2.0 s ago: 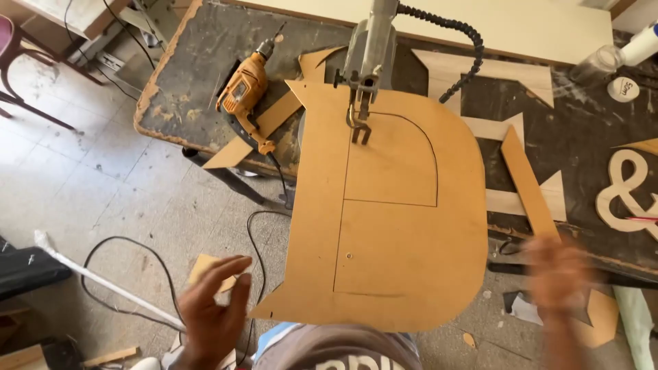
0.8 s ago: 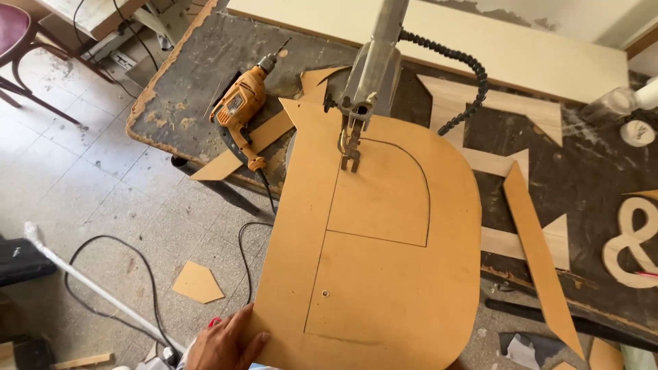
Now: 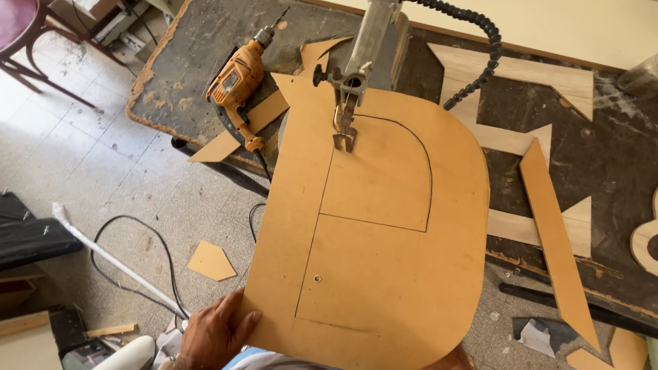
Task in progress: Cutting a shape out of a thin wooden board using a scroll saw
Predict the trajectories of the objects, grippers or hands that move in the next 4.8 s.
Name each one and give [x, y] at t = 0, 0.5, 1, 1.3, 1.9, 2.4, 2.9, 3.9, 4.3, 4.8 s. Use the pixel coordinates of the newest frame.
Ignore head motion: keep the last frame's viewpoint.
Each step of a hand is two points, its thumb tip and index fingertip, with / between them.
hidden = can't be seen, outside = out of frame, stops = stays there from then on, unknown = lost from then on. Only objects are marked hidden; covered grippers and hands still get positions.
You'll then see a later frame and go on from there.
tan wooden board shaped like a letter B: [368, 226] [370, 224] [379, 228] [385, 225] [391, 222] [392, 220] [393, 218] [398, 212] [397, 214] [395, 218]
left hand: [255, 316]/[245, 294] [257, 320]/[248, 301] outside/[253, 279] outside/[265, 287] outside/[273, 289] outside/[276, 286] outside/[277, 282] [300, 357]/[278, 271] [296, 355]/[274, 266] [281, 345]/[269, 259]
right hand: [438, 290]/[431, 286] [468, 290]/[452, 282] [464, 306]/[487, 284] [470, 295]/[498, 278] [467, 287]/[509, 271] [469, 282]/[507, 266] [469, 279]/[500, 260] [470, 272]/[505, 257] [464, 272]/[488, 256] [459, 279]/[486, 264]

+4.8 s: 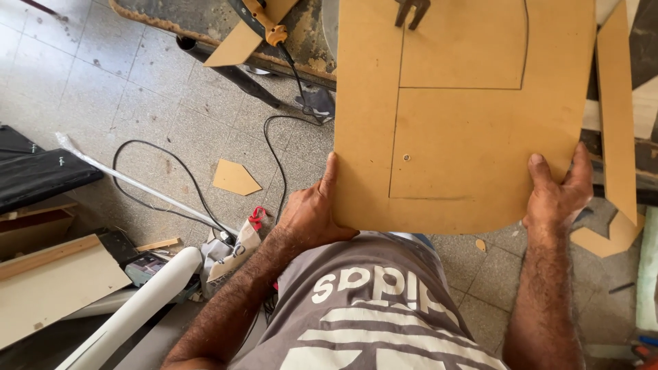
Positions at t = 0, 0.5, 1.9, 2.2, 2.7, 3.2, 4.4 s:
tan wooden board shaped like a letter B: [458, 100] [452, 103] [450, 104] [449, 103] [450, 99] [451, 96] [447, 81]
left hand: [355, 231]/[332, 152] [342, 225]/[321, 145] [348, 222]/[321, 149] [348, 221]/[320, 147] [348, 220]/[319, 143] [349, 218]/[321, 140] [345, 214]/[323, 136]
right hand: [535, 156]/[569, 137] [525, 161]/[567, 150] [508, 169]/[564, 158] [507, 168]/[563, 158] [508, 166]/[563, 156] [510, 161]/[564, 148] [506, 156]/[563, 148]

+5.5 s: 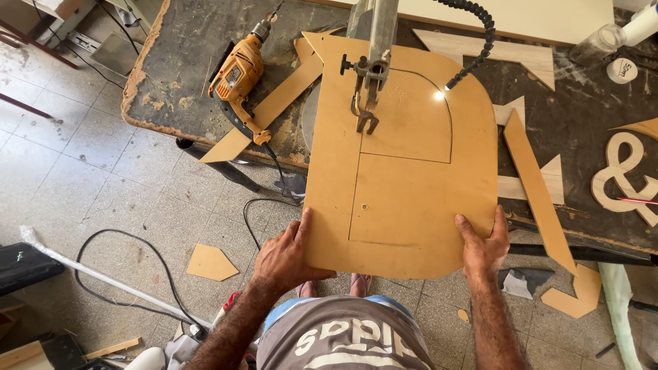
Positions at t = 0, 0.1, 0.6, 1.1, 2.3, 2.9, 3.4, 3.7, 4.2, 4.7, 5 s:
tan wooden board shaped like a letter B: [402, 160] [402, 161] [402, 158] [401, 157] [401, 149] [405, 145] [405, 145] [406, 144] [406, 141] stops
left hand: [334, 277]/[307, 209] [334, 277]/[307, 208] [333, 274]/[307, 204] [333, 272]/[307, 203] [333, 264]/[309, 196] [331, 256]/[310, 191] [329, 257]/[310, 192] [330, 255]/[309, 190] [333, 249]/[310, 186] stops
right hand: [455, 213]/[496, 205] [454, 213]/[494, 204] [456, 212]/[497, 204] [450, 208]/[491, 201] [451, 203]/[492, 194] [451, 197]/[493, 187] [455, 199]/[497, 188] [456, 199]/[497, 189] [455, 197]/[497, 188] [456, 195]/[497, 184] [457, 192]/[498, 183]

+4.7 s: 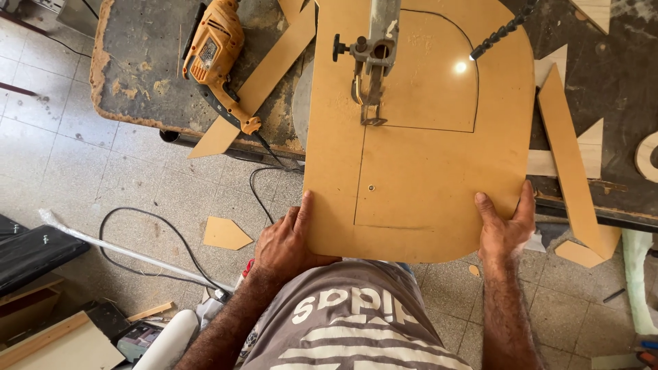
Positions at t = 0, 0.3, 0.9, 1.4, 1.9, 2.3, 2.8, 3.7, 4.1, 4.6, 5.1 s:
left hand: [335, 262]/[307, 192] [336, 261]/[308, 190] [337, 260]/[307, 185] [335, 258]/[308, 186] [335, 258]/[309, 185] [336, 255]/[309, 182] [335, 254]/[308, 181] [337, 249]/[308, 175] [333, 249]/[307, 173] [327, 246]/[305, 172] [319, 242]/[298, 167]
right hand: [474, 190]/[524, 177] [475, 187]/[525, 175] [474, 188]/[526, 177] [476, 188]/[526, 176] [475, 188]/[525, 177] [476, 186]/[527, 176] [477, 184]/[527, 172] [477, 181]/[527, 170] [475, 185]/[525, 174] [473, 187]/[522, 176] [463, 195]/[496, 191]

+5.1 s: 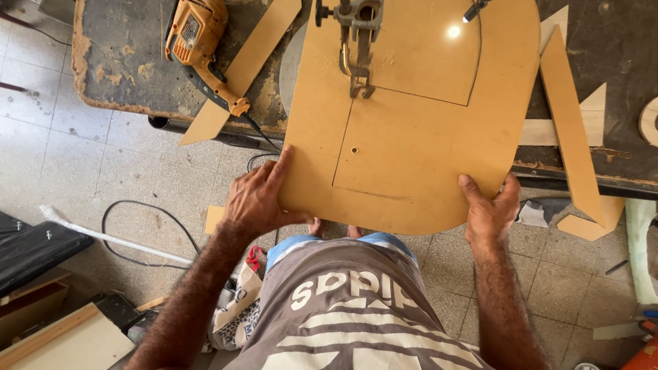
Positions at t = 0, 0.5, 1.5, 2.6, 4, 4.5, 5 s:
tan wooden board shaped like a letter B: [409, 101] [406, 110] [395, 124] [377, 137] [360, 138] stops
left hand: [312, 221]/[287, 145] [299, 185]/[271, 149] [329, 207]/[328, 212] [277, 180]/[278, 172] [278, 82]/[263, 54] unknown
right hand: [458, 168]/[492, 162] [448, 196]/[472, 196] [414, 227]/[422, 226] [489, 150]/[530, 138] [449, 179]/[475, 184] [451, 177]/[474, 184] [458, 185]/[478, 184]

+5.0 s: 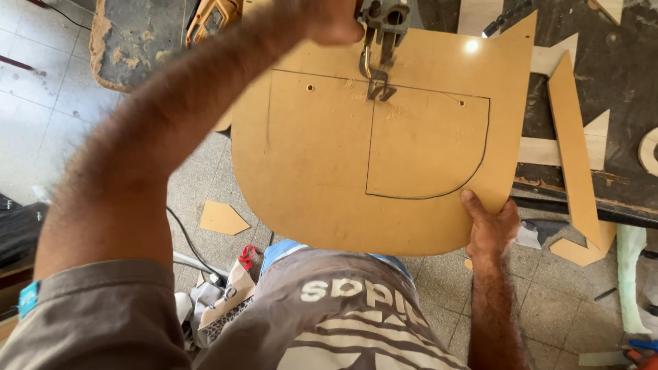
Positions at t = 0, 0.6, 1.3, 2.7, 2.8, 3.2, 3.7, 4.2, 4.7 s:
left hand: [355, 33]/[352, 25] [319, 41]/[331, 40] [251, 133]/[217, 109] [257, 133]/[227, 106] [257, 132]/[228, 106] stops
right hand: [466, 193]/[485, 193] [465, 193]/[485, 196] [455, 188]/[500, 181] [455, 191]/[508, 182] [454, 190]/[507, 182] [455, 189]/[507, 180] [456, 188]/[508, 178] [457, 185]/[508, 173] [460, 181]/[513, 170]

